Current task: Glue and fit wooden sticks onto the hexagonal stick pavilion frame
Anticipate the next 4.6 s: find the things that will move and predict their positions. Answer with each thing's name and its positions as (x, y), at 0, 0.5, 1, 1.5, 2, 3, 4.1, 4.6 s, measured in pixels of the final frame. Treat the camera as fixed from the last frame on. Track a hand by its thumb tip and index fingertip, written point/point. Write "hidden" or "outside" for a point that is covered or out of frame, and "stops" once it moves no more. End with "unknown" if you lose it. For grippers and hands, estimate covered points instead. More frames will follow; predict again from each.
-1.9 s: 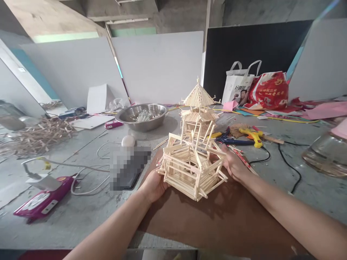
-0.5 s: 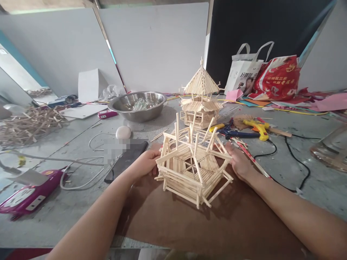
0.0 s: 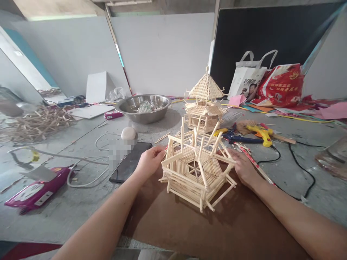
left hand: (167, 153)/(166, 156) (148, 135)/(165, 139) (177, 144)/(184, 141) (181, 143)/(185, 136) (179, 147)/(183, 146) (179, 142)/(181, 146) (189, 147)/(191, 152) (179, 140)/(181, 143)
right hand: (225, 151)/(221, 155) (224, 151)/(218, 154) (225, 150)/(219, 154) (224, 150)/(218, 155) (222, 152)/(218, 155) (221, 157)/(216, 157) stops

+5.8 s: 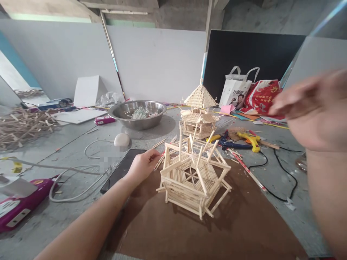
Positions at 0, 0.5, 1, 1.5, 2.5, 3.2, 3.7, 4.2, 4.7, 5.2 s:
hexagonal wooden stick pavilion frame: (195, 179) (195, 179) (195, 179) (195, 179) (193, 178) (194, 174) (194, 174) (194, 175) (209, 181) (207, 179)
left hand: (161, 158)/(161, 160) (161, 160)/(163, 160) (160, 157)/(159, 162) (158, 156)/(158, 157) (161, 168)/(169, 159) (162, 171)/(171, 161) (161, 170)/(171, 159) (163, 163)/(173, 155) (168, 140)/(168, 145) (169, 153)/(167, 155)

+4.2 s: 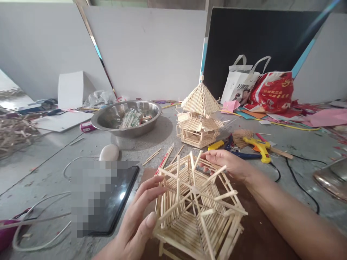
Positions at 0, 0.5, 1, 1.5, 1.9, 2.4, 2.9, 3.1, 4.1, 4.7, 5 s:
hexagonal wooden stick pavilion frame: (197, 208) (215, 213) (212, 207) (209, 204) (208, 204) (210, 205) (209, 206) (208, 205) (203, 204) (205, 206) (205, 206)
short wooden stick: hidden hidden hidden hidden (166, 152) (160, 147) (156, 154) (156, 152) (173, 148) (170, 150) (170, 151)
left hand: (154, 214)/(168, 193) (162, 163)/(164, 166) (166, 170)/(165, 170) (163, 171)/(164, 171) (156, 163)/(158, 164) (151, 155)/(149, 161) (153, 160)/(152, 164) (153, 160)/(151, 161) (177, 165)/(181, 157) (173, 154)/(183, 168) (173, 153)/(180, 165)
right hand: (204, 157)/(199, 160) (216, 170)/(206, 164) (213, 161)/(209, 155) (212, 159)/(208, 155) (212, 158)/(209, 155) (212, 159)/(210, 155) (214, 156)/(211, 156) (221, 152)/(217, 152) (240, 159)/(242, 159) (236, 160)/(244, 165) (236, 156)/(242, 161)

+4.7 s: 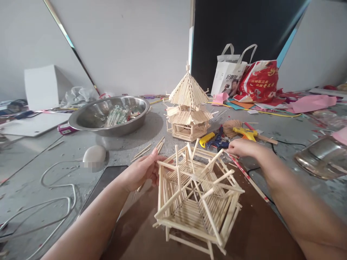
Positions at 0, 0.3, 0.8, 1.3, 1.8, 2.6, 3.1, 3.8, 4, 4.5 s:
hexagonal wooden stick pavilion frame: (196, 199) (197, 199) (197, 199) (198, 200) (198, 199) (198, 199) (197, 198) (192, 181) (191, 176) (192, 177)
left hand: (161, 151)/(173, 164) (162, 150)/(171, 161) (167, 158)/(167, 159) (167, 161)/(169, 159) (162, 154)/(161, 152) (162, 163)/(166, 156) (168, 168)/(171, 160) (161, 154)/(162, 150) stops
right hand: (226, 151)/(234, 156) (226, 148)/(232, 152) (220, 149)/(222, 151) (218, 151)/(219, 150) (218, 146)/(218, 145) (219, 158)/(208, 157) (215, 164)/(207, 162) (207, 153)/(206, 149) (208, 151)/(204, 147) (224, 178)/(211, 136)

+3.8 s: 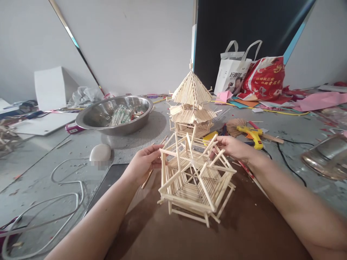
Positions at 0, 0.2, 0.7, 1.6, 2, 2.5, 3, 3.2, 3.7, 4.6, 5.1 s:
hexagonal wooden stick pavilion frame: (195, 179) (194, 174) (195, 175) (189, 168) stops
short wooden stick: (162, 143) (163, 141) (164, 141) (155, 136) (155, 133) (212, 185) (214, 203) (215, 211) (219, 237) (172, 188) (203, 248)
left hand: (164, 152)/(165, 148) (162, 150)/(163, 145) (164, 149)/(164, 146) (155, 145)/(153, 142) (142, 151)/(143, 147) (192, 205)/(204, 196) (207, 225)/(213, 233) (208, 229)/(212, 241) (212, 244)/(211, 249) (189, 192)/(197, 199) (203, 248)/(223, 238)
right hand: (210, 152)/(209, 148) (211, 149)/(207, 146) (227, 176)/(214, 135) (226, 159)/(212, 138) (242, 131)/(236, 127) (230, 184)/(224, 182) (229, 198)/(223, 204) (233, 204)/(230, 219) (211, 223)/(230, 246) (200, 195)/(210, 210) (203, 213)/(208, 233)

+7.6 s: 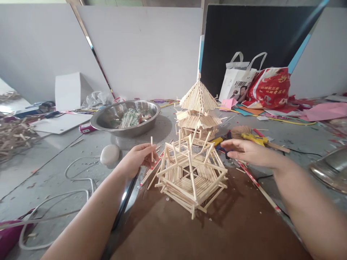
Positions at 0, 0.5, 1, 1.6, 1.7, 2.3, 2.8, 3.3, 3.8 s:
hexagonal wooden stick pavilion frame: (192, 176) (191, 176) (187, 170) (193, 171) (193, 170) (194, 171) (195, 173) (195, 175) (196, 171)
short wooden stick: (152, 149) (158, 148) (154, 149) (160, 167) (160, 167) (160, 164) (156, 166) (137, 170) (195, 196)
left hand: (160, 147)/(157, 156) (163, 146)/(165, 153) (160, 145)/(158, 154) (167, 162)/(167, 171) (167, 162)/(166, 172) (167, 161)/(165, 168) (163, 164)/(161, 170) (148, 168)/(150, 177) (211, 215)/(205, 234)
right hand: (226, 155)/(220, 147) (224, 174)/(228, 174) (216, 153)/(208, 150) (219, 142)/(211, 143) (218, 142)/(211, 144) (229, 163)/(225, 160) (227, 167)/(221, 160) (230, 162)/(224, 158) (215, 184)/(208, 176)

